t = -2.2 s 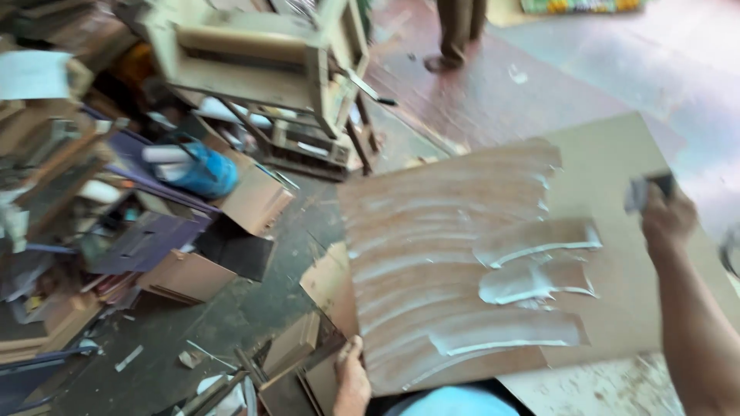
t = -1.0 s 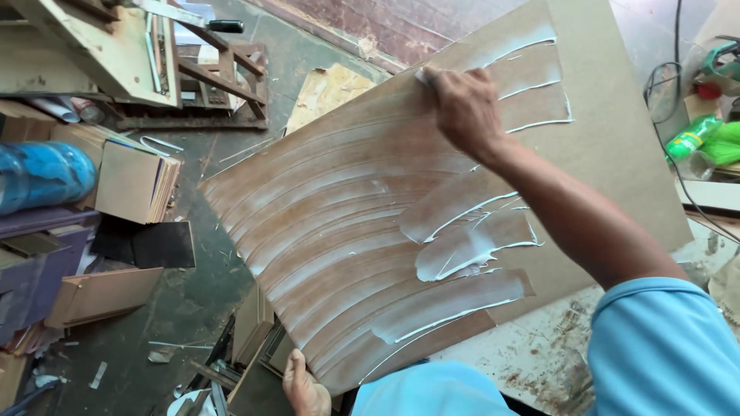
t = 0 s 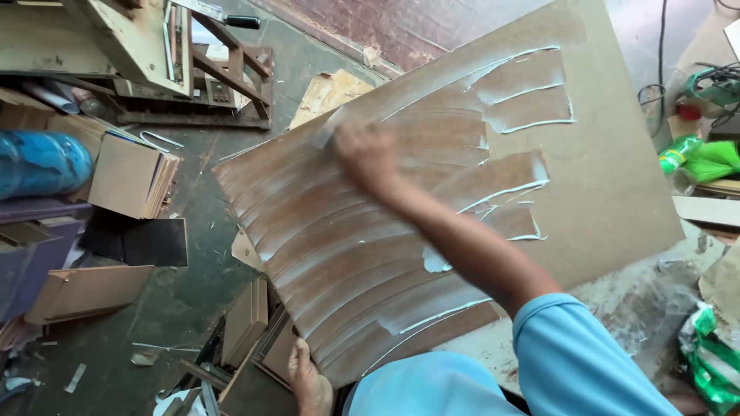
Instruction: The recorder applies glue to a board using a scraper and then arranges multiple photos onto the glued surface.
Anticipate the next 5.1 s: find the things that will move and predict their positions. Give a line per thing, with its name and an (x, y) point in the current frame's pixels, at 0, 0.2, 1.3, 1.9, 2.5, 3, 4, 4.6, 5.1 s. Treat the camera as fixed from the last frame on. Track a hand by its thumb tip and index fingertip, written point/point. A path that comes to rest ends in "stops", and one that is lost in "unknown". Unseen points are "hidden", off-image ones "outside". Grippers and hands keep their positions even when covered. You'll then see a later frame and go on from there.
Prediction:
large brown board: (451, 187) (442, 190) (419, 208) (425, 192) (425, 202) (432, 196) (437, 203) (437, 200) (445, 213)
small flat glue scraper: (332, 129) (391, 105) (523, 24) (350, 104) (488, 63) (505, 64) (626, 70) (279, 201) (480, 131)
left hand: (298, 343)/(309, 338) (294, 349)/(305, 339) (286, 337)/(300, 329) (291, 339)/(304, 331) (289, 337)/(299, 328) (292, 333)/(302, 325) (295, 335)/(307, 327) (310, 334)/(318, 324) (308, 336)/(317, 325)
right hand: (363, 124)/(359, 117) (392, 114)/(382, 100) (525, 40)/(530, 17) (353, 117)/(353, 102) (491, 85)/(498, 66) (523, 71)/(534, 60) (613, 82)/(638, 68) (290, 208)/(279, 192) (488, 148)/(497, 143)

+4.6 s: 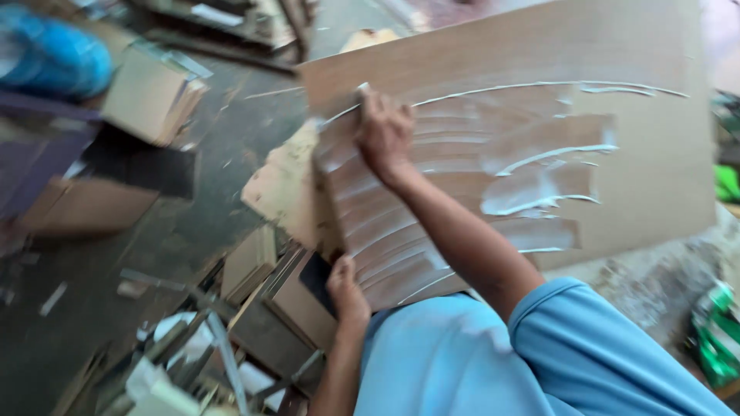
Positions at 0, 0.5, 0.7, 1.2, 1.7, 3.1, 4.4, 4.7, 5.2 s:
large brown board: (503, 144) (507, 160) (524, 143) (526, 143) (514, 170) (524, 173) (527, 173) (522, 157) (534, 173)
small flat glue scraper: (363, 102) (550, 91) (731, 84) (474, 79) (389, 156) (589, 131) (707, 160) (638, 128) (365, 188)
left hand: (345, 259)/(351, 253) (342, 261)/(349, 255) (351, 254)/(361, 248) (355, 260)/(363, 255) (345, 265)/(351, 260) (356, 270)/(364, 262) (362, 279)/(367, 273) (360, 289)/(364, 285) (362, 289)/(370, 285)
right hand: (372, 111)/(366, 91) (553, 110)/(565, 105) (712, 95)/(730, 87) (481, 96)/(487, 79) (409, 166)/(402, 146) (587, 154)/(603, 137) (687, 167)/(706, 156) (632, 144)/(650, 132) (383, 194)/(380, 175)

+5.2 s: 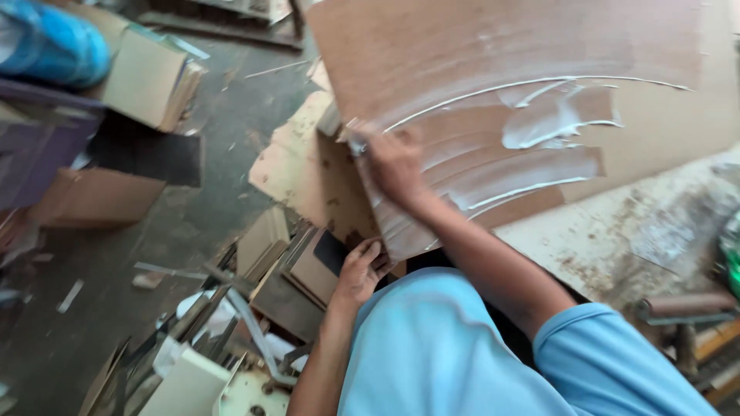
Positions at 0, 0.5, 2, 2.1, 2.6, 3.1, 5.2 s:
large brown board: (515, 90) (482, 74) (509, 63) (510, 56) (509, 51) (507, 41) (464, 91)
small flat glue scraper: (355, 139) (666, 42) (375, 150) (367, 180) (530, 128) outside (401, 162)
left hand: (374, 244)/(381, 240) (381, 241)/(387, 241) (407, 237)/(411, 235) (411, 238)/(416, 236) (411, 227)/(414, 226) (412, 225)/(414, 223) (308, 271)/(316, 267)
right hand: (374, 140)/(367, 122) (653, 50)/(668, 43) (395, 154)/(389, 140) (377, 179)/(371, 171) (543, 138)/(536, 122) outside (437, 171)/(431, 160)

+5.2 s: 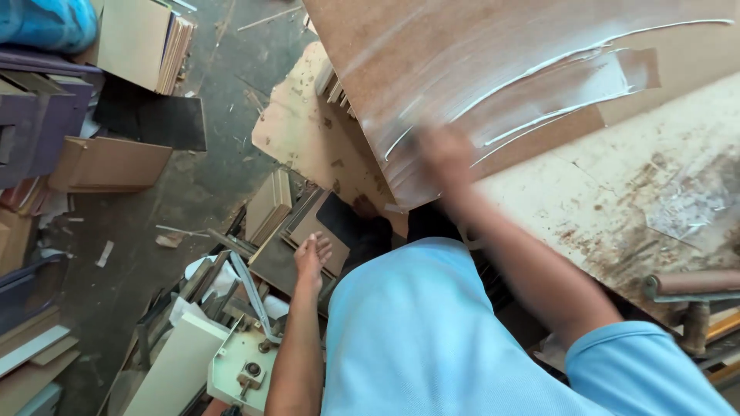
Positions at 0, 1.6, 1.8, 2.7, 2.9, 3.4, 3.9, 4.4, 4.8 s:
large brown board: (509, 29) (509, 29) (509, 29) (509, 29) (509, 29) (509, 29) (484, 76) (479, 83) (473, 75)
small flat glue scraper: (410, 129) hidden (544, 113) (380, 226) (414, 229) (448, 190) (582, 141) (721, 90) (584, 161)
left hand: (312, 237)/(321, 234) (294, 286)/(292, 286) (310, 264)/(308, 264) (299, 284)/(298, 281) (300, 277)/(302, 274) (332, 232)/(357, 228) (351, 214)/(371, 213) (353, 205)/(369, 209) (358, 203)/(379, 202)

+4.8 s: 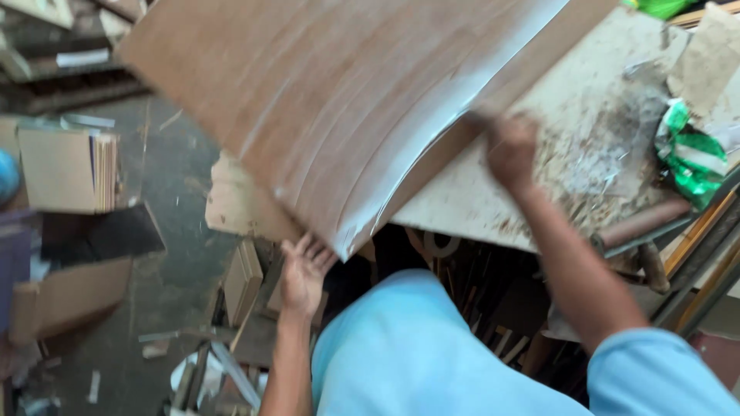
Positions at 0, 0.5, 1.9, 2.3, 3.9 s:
large brown board: (358, 75) (369, 37) stops
small flat glue scraper: (480, 121) (349, 249) hidden (339, 174) hidden
left hand: (283, 245)/(315, 229) (227, 287)/(258, 267) (263, 313)/(276, 306) (269, 294)/(277, 291) (282, 318)/(280, 312)
right hand: (494, 123)/(479, 110) (363, 249)/(354, 243) unknown

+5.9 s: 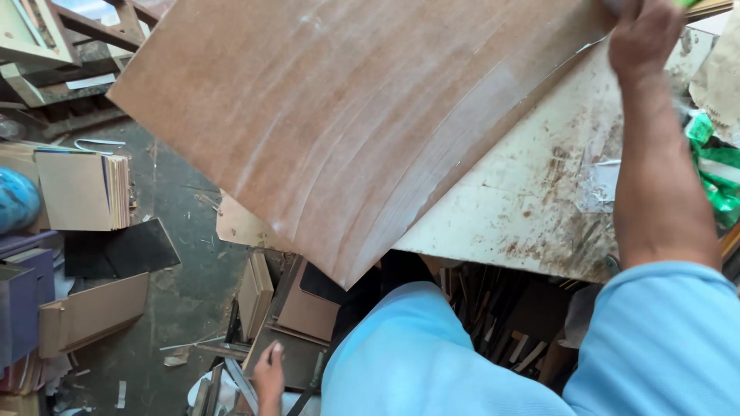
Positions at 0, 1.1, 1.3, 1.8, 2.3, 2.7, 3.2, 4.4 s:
small flat glue scraper: hidden (589, 157) (599, 58) (497, 37) outside (352, 291) (578, 203) (530, 259)
left hand: (278, 347)/(276, 344) (265, 327)/(267, 326) (273, 335)/(272, 337) (289, 340)/(288, 336) (269, 343)/(267, 335) (296, 329)/(299, 329) (317, 329)/(324, 328) (252, 347)/(245, 341)

